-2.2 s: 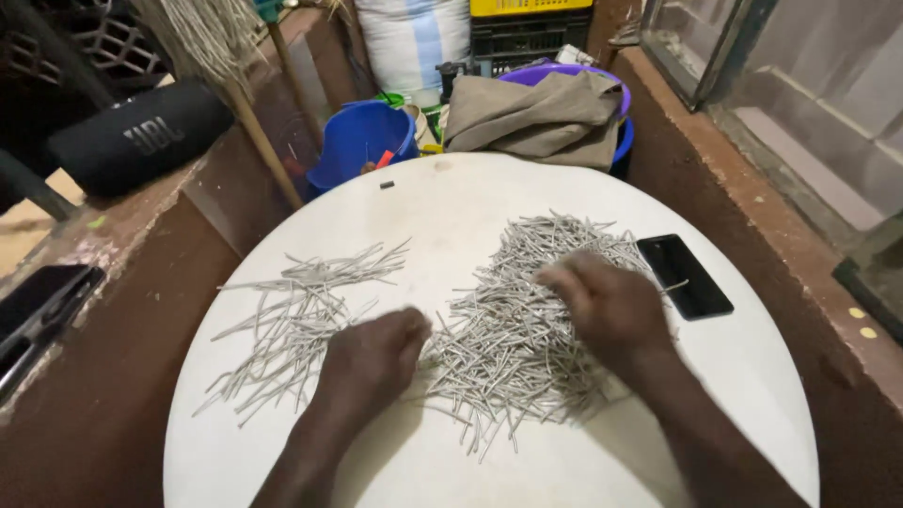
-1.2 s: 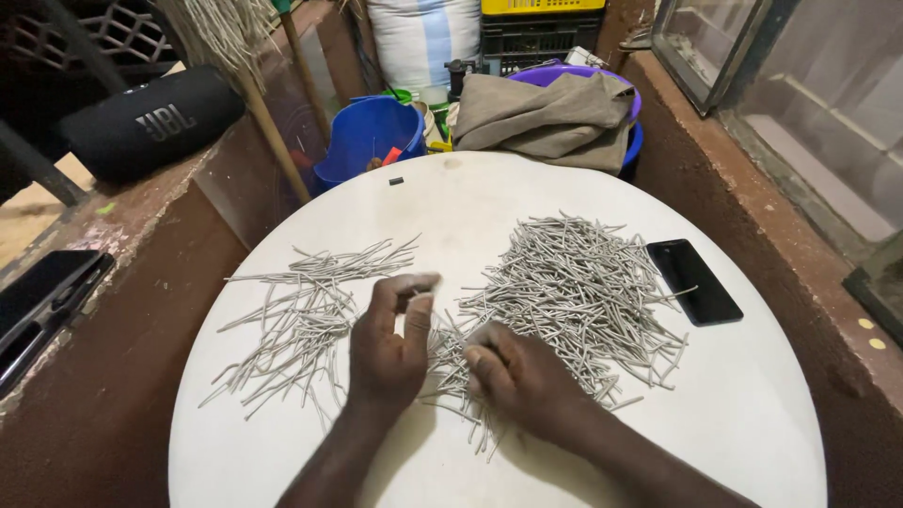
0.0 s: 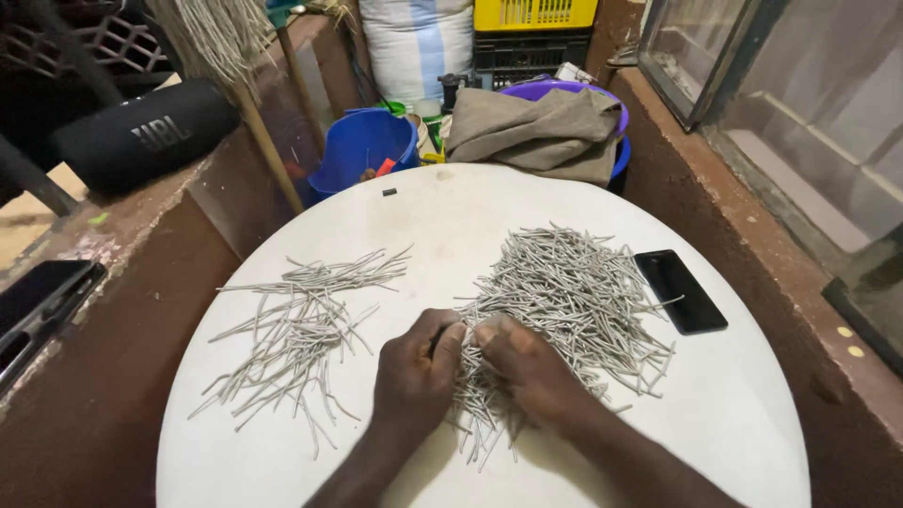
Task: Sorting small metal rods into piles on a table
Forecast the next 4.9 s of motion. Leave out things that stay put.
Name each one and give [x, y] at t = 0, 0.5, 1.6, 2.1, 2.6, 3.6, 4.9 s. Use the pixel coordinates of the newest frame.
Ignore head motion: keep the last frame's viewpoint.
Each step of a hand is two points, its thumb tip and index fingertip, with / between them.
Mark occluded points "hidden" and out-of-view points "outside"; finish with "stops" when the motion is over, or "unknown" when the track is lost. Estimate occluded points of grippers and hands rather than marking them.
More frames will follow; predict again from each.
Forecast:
thin grey metal rod: [468, 326] [464, 330] hidden hidden hidden hidden [482, 313]
left hand: [460, 329]/[464, 335] [449, 332]/[461, 334] [454, 325]/[461, 326] [459, 331]/[463, 333] [452, 321]/[463, 330] [539, 340]/[516, 288] [466, 315]/[469, 313]
right hand: [480, 332]/[473, 352] [472, 335]/[460, 352] [473, 319]/[476, 364] [461, 336]/[449, 362] [457, 326]/[453, 363] [540, 279]/[544, 253] [496, 319]/[496, 318]

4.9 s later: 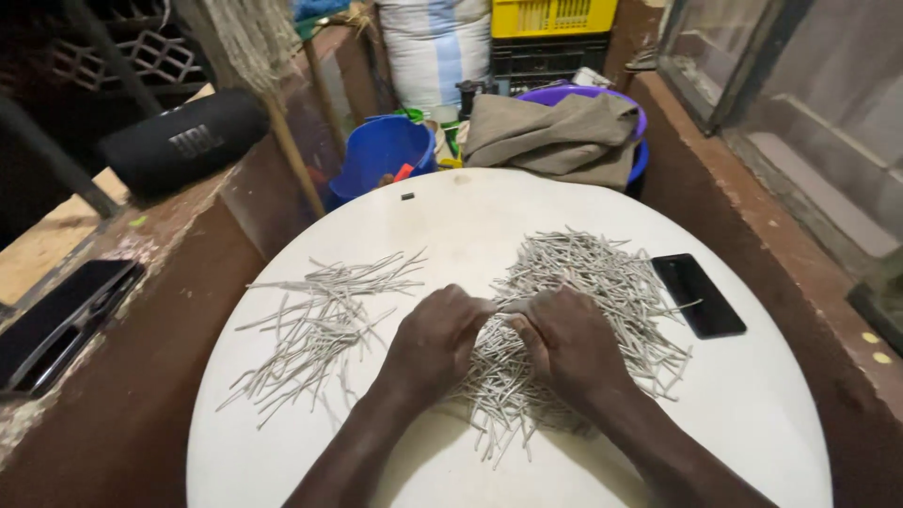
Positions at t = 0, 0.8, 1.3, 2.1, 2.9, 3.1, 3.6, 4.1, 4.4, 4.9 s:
thin grey metal rod: [499, 316] [513, 327] [522, 335] hidden [528, 327] hidden hidden hidden hidden hidden
thin grey metal rod: hidden hidden hidden hidden hidden hidden hidden [338, 271] [467, 302] [514, 334]
left hand: [484, 318]/[487, 315] [511, 328]/[509, 329] [510, 352]/[505, 357] [518, 337]/[509, 342] [512, 344]/[514, 336] [535, 334]/[523, 295] [330, 314]/[356, 319] [316, 271]/[327, 265] [447, 310]/[452, 307] [499, 341]/[497, 336]
right hand: [514, 322]/[513, 321] [526, 324]/[507, 340] [536, 337]/[555, 359] [536, 334]/[521, 346] [539, 328]/[552, 328] [546, 292]/[565, 289] [519, 326]/[516, 320] [531, 316]/[525, 314] [513, 330]/[502, 299] [535, 321]/[528, 349]

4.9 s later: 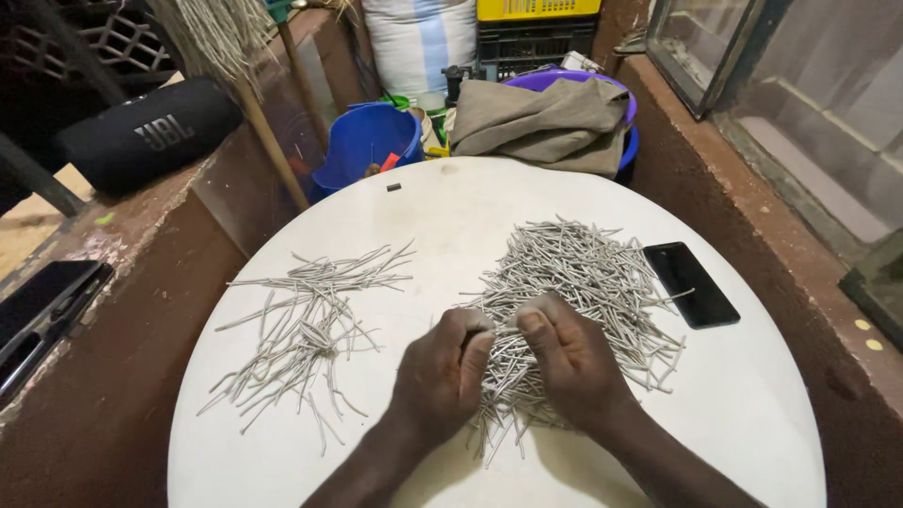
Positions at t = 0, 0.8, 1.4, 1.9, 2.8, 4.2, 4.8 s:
left hand: [489, 337]/[488, 332] [496, 340]/[496, 345] [482, 326]/[481, 333] [486, 349]/[498, 332] [482, 340]/[481, 345] [472, 339]/[485, 348] [468, 336]/[493, 340]
right hand: [526, 314]/[520, 343] [519, 314]/[522, 346] [519, 331]/[527, 346] [503, 330]/[498, 316] [521, 313]/[533, 343] [513, 321]/[517, 355] [516, 315]/[512, 355]

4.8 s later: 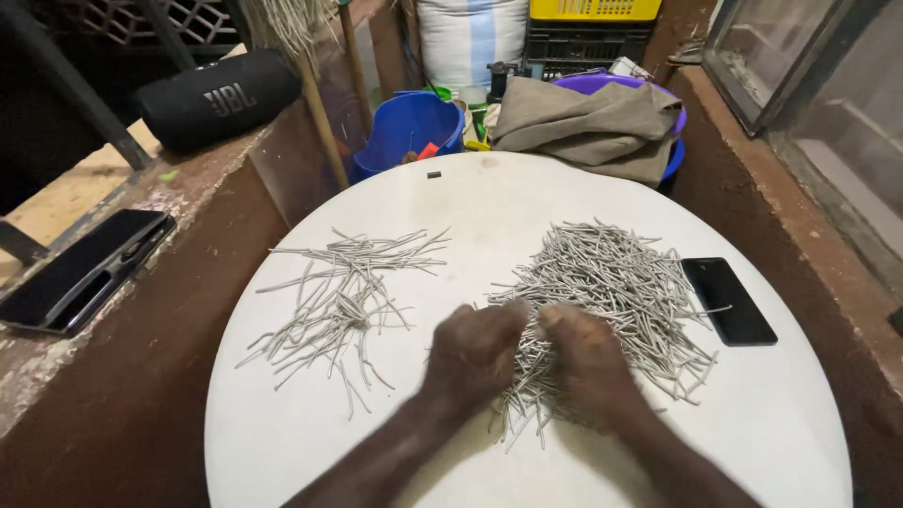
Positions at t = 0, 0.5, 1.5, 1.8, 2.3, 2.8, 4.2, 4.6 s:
thin grey metal rod: hidden hidden hidden hidden hidden [385, 251] [526, 307] [529, 321]
left hand: [502, 323]/[527, 329] [517, 327]/[518, 348] [405, 261]/[417, 260] [322, 269]/[329, 264] [342, 263]/[340, 256] [376, 247]/[378, 247] [489, 309]/[507, 298] [509, 327]/[501, 341]
right hand: [550, 309]/[541, 347] [551, 308]/[550, 341] [573, 290]/[571, 271] [547, 312]/[546, 302] [555, 305]/[550, 305] [558, 300]/[551, 302] [548, 312]/[578, 343] [550, 319]/[582, 346]

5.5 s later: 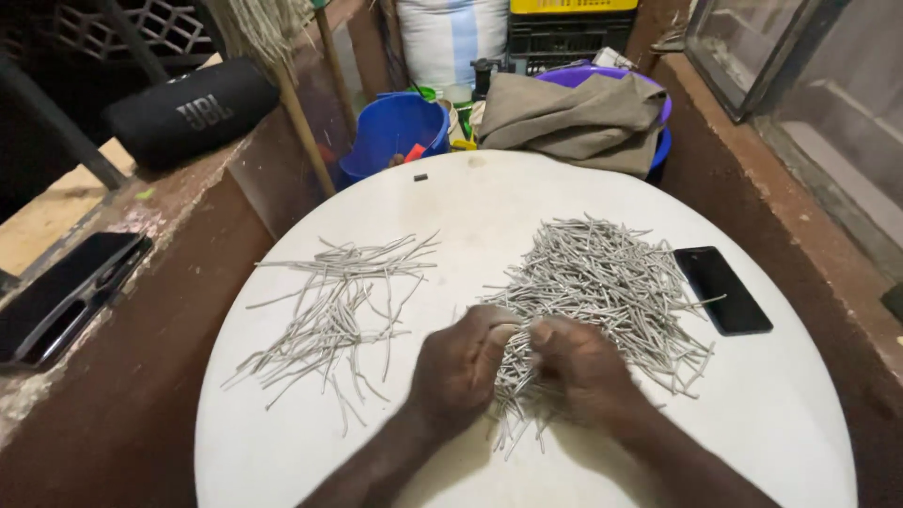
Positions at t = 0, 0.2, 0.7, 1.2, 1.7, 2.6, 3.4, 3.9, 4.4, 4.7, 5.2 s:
thin grey metal rod: [523, 325] [514, 332] [526, 321] [537, 339] [529, 343] [517, 332] [542, 316] [534, 330] [523, 327] [532, 337] hidden
left hand: [506, 330]/[516, 325] [496, 327]/[525, 336] [499, 321]/[502, 337] [495, 360]/[511, 347] [492, 365]/[510, 344] [501, 329]/[519, 328] [524, 332]/[531, 294] [517, 330]/[518, 343] [510, 333]/[520, 327] [505, 343]/[530, 335] [505, 350]/[528, 351]
right hand: [530, 326]/[528, 350] [523, 333]/[529, 378] [553, 313]/[558, 350] [551, 339]/[612, 362] [544, 344]/[599, 370] [524, 328]/[527, 350] [556, 329]/[547, 312] [548, 335]/[563, 354] [531, 340]/[516, 335] [544, 353]/[535, 348] [541, 363]/[526, 347]

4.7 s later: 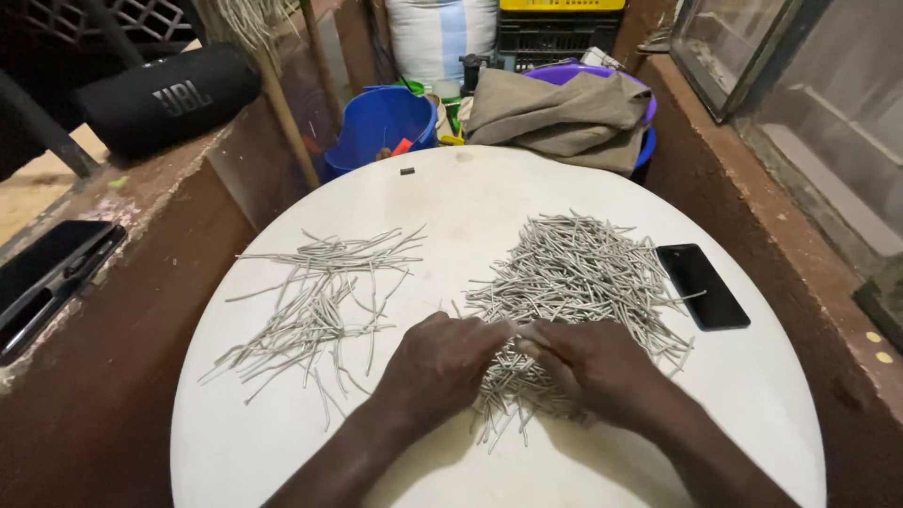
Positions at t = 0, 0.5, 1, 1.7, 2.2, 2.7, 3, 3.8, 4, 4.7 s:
thin grey metal rod: hidden hidden hidden hidden hidden hidden hidden [439, 264] [478, 306] [486, 314]
left hand: [489, 340]/[514, 332] [489, 347]/[512, 348] [500, 335]/[501, 309] [486, 389]/[491, 384] [497, 372]/[501, 372] [444, 286]/[450, 276] [369, 280]/[369, 271] [428, 291]/[420, 293] [478, 316]/[475, 318] [473, 329]/[474, 326]
right hand: [528, 350]/[519, 345] [525, 360]/[510, 344] [508, 333]/[489, 340] [508, 384]/[512, 386] [530, 383]/[552, 394] [553, 299]/[558, 282] [554, 301]/[548, 288] [542, 297]/[551, 281] [511, 309]/[509, 277] [525, 322]/[521, 313]

